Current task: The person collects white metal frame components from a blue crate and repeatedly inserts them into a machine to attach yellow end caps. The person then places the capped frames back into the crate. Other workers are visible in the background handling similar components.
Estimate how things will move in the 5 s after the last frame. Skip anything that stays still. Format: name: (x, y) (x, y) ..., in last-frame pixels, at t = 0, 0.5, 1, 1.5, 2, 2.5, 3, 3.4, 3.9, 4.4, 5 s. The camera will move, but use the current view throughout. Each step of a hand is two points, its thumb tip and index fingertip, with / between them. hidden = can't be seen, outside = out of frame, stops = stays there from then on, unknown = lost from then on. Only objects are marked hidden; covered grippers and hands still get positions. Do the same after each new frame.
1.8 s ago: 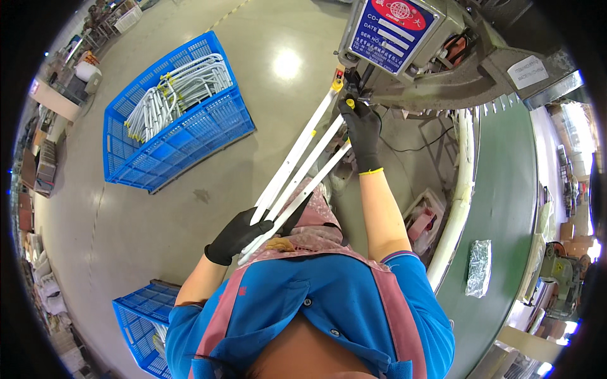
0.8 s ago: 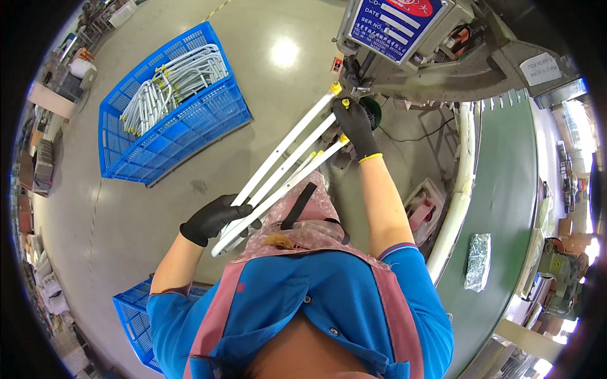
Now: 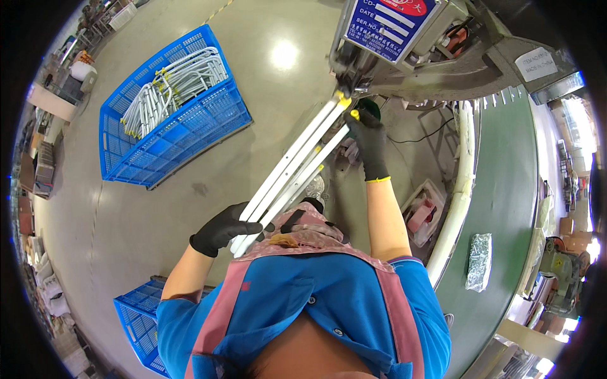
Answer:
bunch of white bent tube frames with yellow caps: (290, 176) (287, 172) (287, 173) (284, 174) (276, 179) (269, 175) (268, 176) (274, 173) (267, 176) (269, 176) (274, 174)
left hand: (261, 227)/(269, 212) (263, 223)/(266, 211) (264, 225)/(266, 213) (262, 227)/(263, 213) (249, 225)/(255, 221) (242, 225)/(248, 215) (239, 222)/(247, 216) (244, 221)/(251, 212) (238, 215)/(243, 214) (242, 218)/(245, 214) (247, 235)/(253, 213)
right hand: (348, 116)/(350, 115) (344, 102)/(344, 96) (337, 101)/(338, 94) (333, 95)/(332, 96) (334, 98)/(329, 102) (334, 94)/(330, 96) (332, 96)/(329, 102) (333, 100)/(330, 104) (331, 100)/(330, 105) (330, 102)/(329, 108) (349, 139)/(347, 137)

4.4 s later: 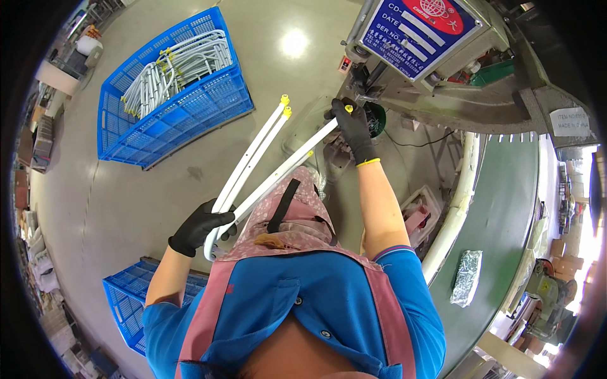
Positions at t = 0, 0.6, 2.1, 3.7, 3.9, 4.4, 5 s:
bunch of white bent tube frames with yellow caps: (263, 174) (268, 173) (266, 165) (320, 178) (310, 164) (281, 171) (278, 168)
left hand: (232, 216)/(235, 212) (236, 234)/(244, 211) (181, 159)/(215, 131) (278, 210)/(294, 198) (257, 203)/(271, 190) (222, 218)/(234, 196) (218, 208)/(232, 188)
right hand: (334, 101)/(333, 108) (350, 142)/(349, 139) (378, 184)/(349, 161) (256, 227)/(244, 217) (293, 212)/(280, 196) (357, 115)/(363, 109) (350, 112)/(356, 106)

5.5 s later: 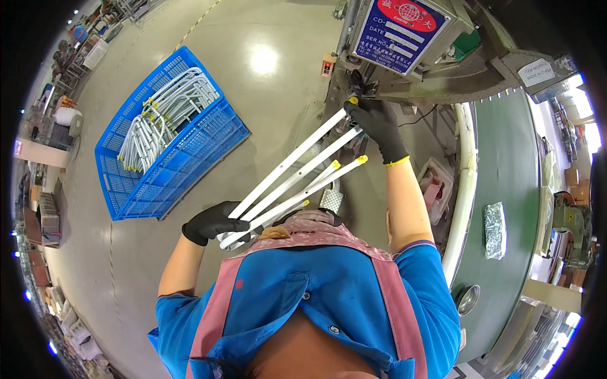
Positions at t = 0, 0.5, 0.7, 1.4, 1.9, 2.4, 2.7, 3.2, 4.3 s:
bunch of white bent tube frames with yellow caps: (294, 181) (290, 181) (295, 185) (306, 192) (310, 189) (310, 181) (302, 179) stops
left hand: (249, 228)/(257, 217) (256, 232)/(263, 220) (263, 234)/(269, 219) (280, 238)/(285, 223) (283, 240)/(286, 228) (283, 242)/(283, 228) (275, 243)/(275, 230) (271, 246)/(273, 238) (275, 255)/(274, 239)
right hand: (348, 106)/(349, 100) (336, 102)/(342, 97) (330, 108)/(338, 113) (368, 136)/(365, 127) (364, 135)/(365, 126) (360, 115)/(362, 107) (350, 104)/(348, 98) (342, 106)/(342, 102) (351, 112)/(350, 105)

